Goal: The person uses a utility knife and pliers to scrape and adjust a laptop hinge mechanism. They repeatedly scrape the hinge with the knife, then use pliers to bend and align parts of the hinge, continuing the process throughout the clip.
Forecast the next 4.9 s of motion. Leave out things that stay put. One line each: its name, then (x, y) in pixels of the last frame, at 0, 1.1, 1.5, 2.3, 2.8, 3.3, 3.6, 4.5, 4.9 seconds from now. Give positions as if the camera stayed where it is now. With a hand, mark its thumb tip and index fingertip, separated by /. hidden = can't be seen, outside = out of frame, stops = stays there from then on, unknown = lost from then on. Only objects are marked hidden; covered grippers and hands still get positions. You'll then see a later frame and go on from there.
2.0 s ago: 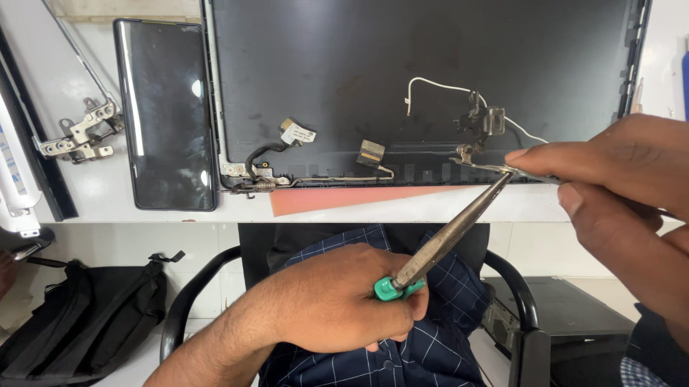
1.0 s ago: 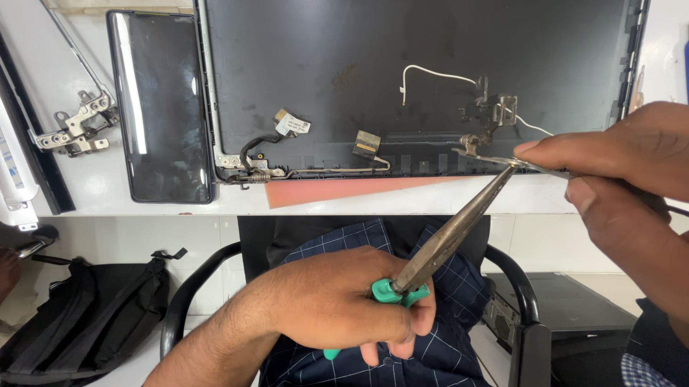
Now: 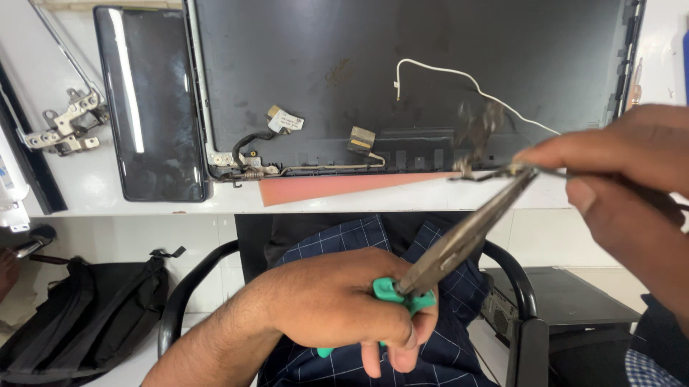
green-handled needle-nose pliers: (422, 271) (310, 253) (304, 341) (353, 372) (455, 347) (354, 328) (368, 359) (380, 272) (447, 279)
metal laptop hinge with long arm: (487, 151) (458, 216) (451, 225) (466, 286) (455, 285) (446, 284) (467, 297) (469, 311) outside
left hand: (406, 332)/(415, 344) (413, 262)/(434, 186) (435, 305)/(456, 246) (452, 313)/(444, 293) (467, 308)/(478, 290) (432, 301)/(419, 293) (449, 322)/(454, 301) (396, 386)/(458, 283) outside
right hand: (577, 188)/(536, 157) (510, 257)/(512, 237) (515, 265)/(526, 234) (425, 356)/(448, 345) (437, 372)/(455, 322) (550, 272)/(533, 248) (470, 287)/(407, 243) (470, 277)/(421, 245) (522, 278)/(489, 280)

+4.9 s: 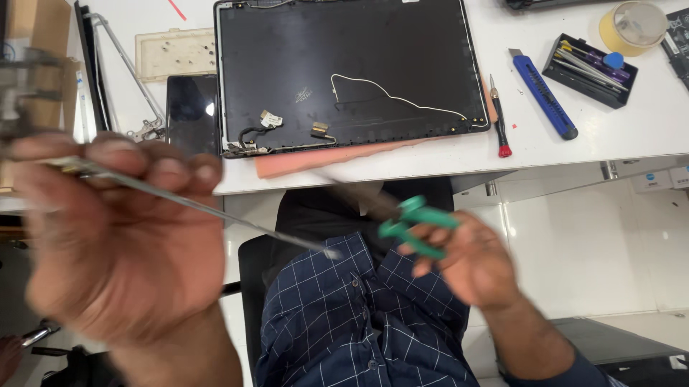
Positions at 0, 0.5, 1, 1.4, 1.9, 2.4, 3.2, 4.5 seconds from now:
green-handled needle-nose pliers: (385, 210) (542, 119) (519, 106) (519, 106) (519, 106) (519, 106) (519, 106) hidden
metal laptop hinge with long arm: (59, 151) (286, 181) (326, 197) (326, 175) (326, 126) (323, 153) (333, 138) (332, 126)
blue utility knife: (544, 96) (544, 96) (544, 96) (544, 96) (555, 77) (588, 180) (383, 160) (373, 161)
left hand: (48, 223)/(91, 202) (269, 193)/(290, 188) (314, 210)/(331, 208) (321, 180)/(322, 185) (331, 139)/(318, 142) (322, 166)/(308, 162) (335, 157)/(322, 147) (336, 144)/(321, 137)
right hand: (462, 230)/(440, 240) (556, 159)/(565, 149) (570, 130)/(576, 129) (569, 88)/(571, 92) (576, 106)/(571, 113) (610, 195)/(589, 187) (411, 205)/(413, 163) (399, 203)/(398, 169)

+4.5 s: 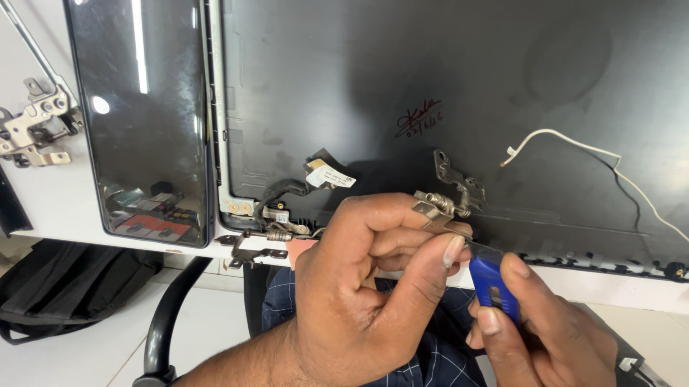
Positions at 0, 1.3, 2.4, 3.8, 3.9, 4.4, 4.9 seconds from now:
metal laptop hinge with long arm: (447, 204) (442, 208) (441, 210) (465, 208) (464, 208) (462, 207) (458, 207)
blue utility knife: (495, 296) (480, 312) (494, 315) (573, 283) (573, 282) (566, 286) (573, 284)
left hand: (443, 255)/(417, 221) (442, 262)/(413, 216) (443, 269)/(408, 222) (460, 262)/(443, 207) (461, 261)/(444, 206) (456, 258)/(439, 209) (455, 256)/(438, 212)
right hand: (489, 307)/(513, 261) (477, 342)/(502, 267) (490, 346)/(499, 266) (565, 330)/(530, 288) (563, 325)/(533, 284) (572, 321)/(523, 278) (567, 323)/(525, 268)

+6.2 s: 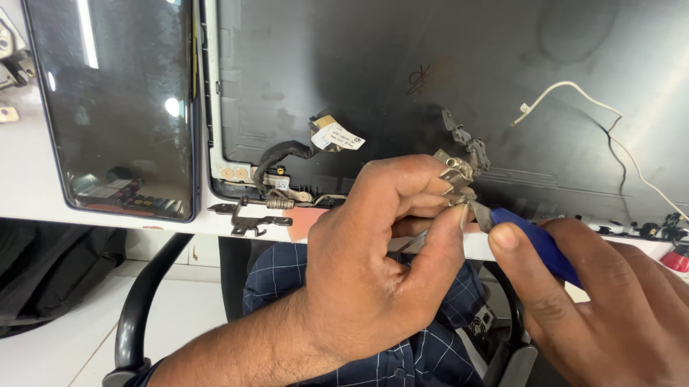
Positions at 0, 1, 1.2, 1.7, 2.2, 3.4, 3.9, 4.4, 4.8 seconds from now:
blue utility knife: (540, 245) (508, 236) (498, 231) (551, 264) (554, 259) (514, 221) (584, 280) (518, 270) (517, 273)
left hand: (458, 222)/(443, 172) (451, 219)/(431, 177) (448, 224)/(429, 176) (448, 223)/(430, 181) (450, 217)/(430, 178) (446, 217)/(430, 180) (450, 220)/(435, 179) stops
right hand: (538, 264)/(494, 226) (523, 265)/(525, 223) (523, 269)/(517, 237) (528, 271)/(500, 237) (526, 264)/(503, 229) (558, 259)/(525, 205) (557, 304)/(557, 231) (525, 305)/(527, 223) (513, 297)/(523, 220)

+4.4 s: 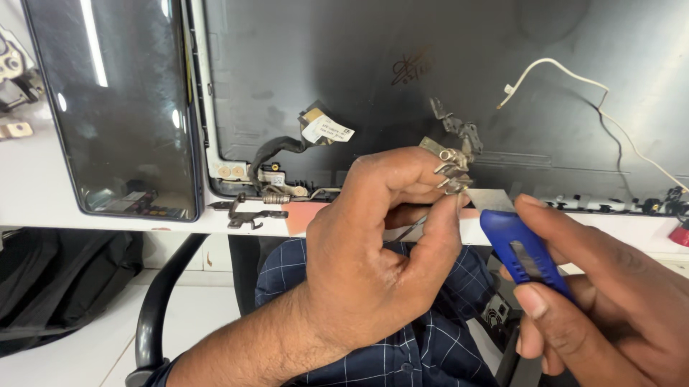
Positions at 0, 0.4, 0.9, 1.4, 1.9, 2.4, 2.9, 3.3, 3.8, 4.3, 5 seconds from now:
metal laptop hinge with long arm: (451, 157) (451, 155) (447, 154) (443, 155) (441, 154) (441, 153) (438, 146) (434, 143) (431, 139) (433, 138) (477, 169)
blue utility knife: (525, 258) (524, 260) (512, 268) (488, 265) (471, 256) (457, 238) (477, 256) (453, 201) (478, 246) (492, 252) (541, 253)
left hand: (450, 207)/(432, 172) (454, 200)/(435, 171) (450, 199)/(432, 178) (444, 201)/(424, 181) (446, 200)/(422, 183) (442, 197)/(421, 180) (443, 190)/(417, 172) (440, 184)/(417, 170) (438, 178)/(413, 162) (438, 178)/(419, 157) (473, 216)/(450, 190)
right hand: (535, 293)/(532, 209) (521, 285)/(527, 207) (504, 286)/(515, 213) (473, 285)/(501, 224) (462, 282)/(491, 220) (455, 274)/(480, 214) (464, 276)/(488, 201) (452, 268)/(476, 210) (459, 267)/(484, 188) (485, 272)/(514, 189) (492, 225)/(530, 199)

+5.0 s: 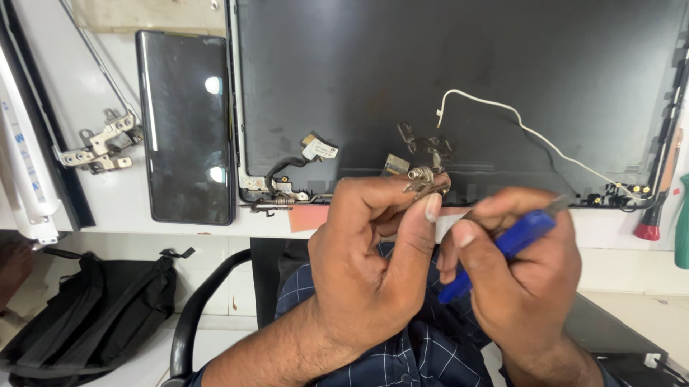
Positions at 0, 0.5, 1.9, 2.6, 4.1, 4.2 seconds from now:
metal laptop hinge with long arm: (426, 174) (450, 179) (439, 162) (385, 180) outside outside
blue utility knife: (504, 247) (504, 228) (595, 199) outside outside outside
left hand: (428, 210)/(409, 191) (458, 218)/(441, 203) (436, 206)/(439, 175) (377, 219)/(372, 191) outside outside
right hand: (461, 227)/(490, 203) (458, 203)/(472, 193) (553, 181)/(555, 176) outside outside outside

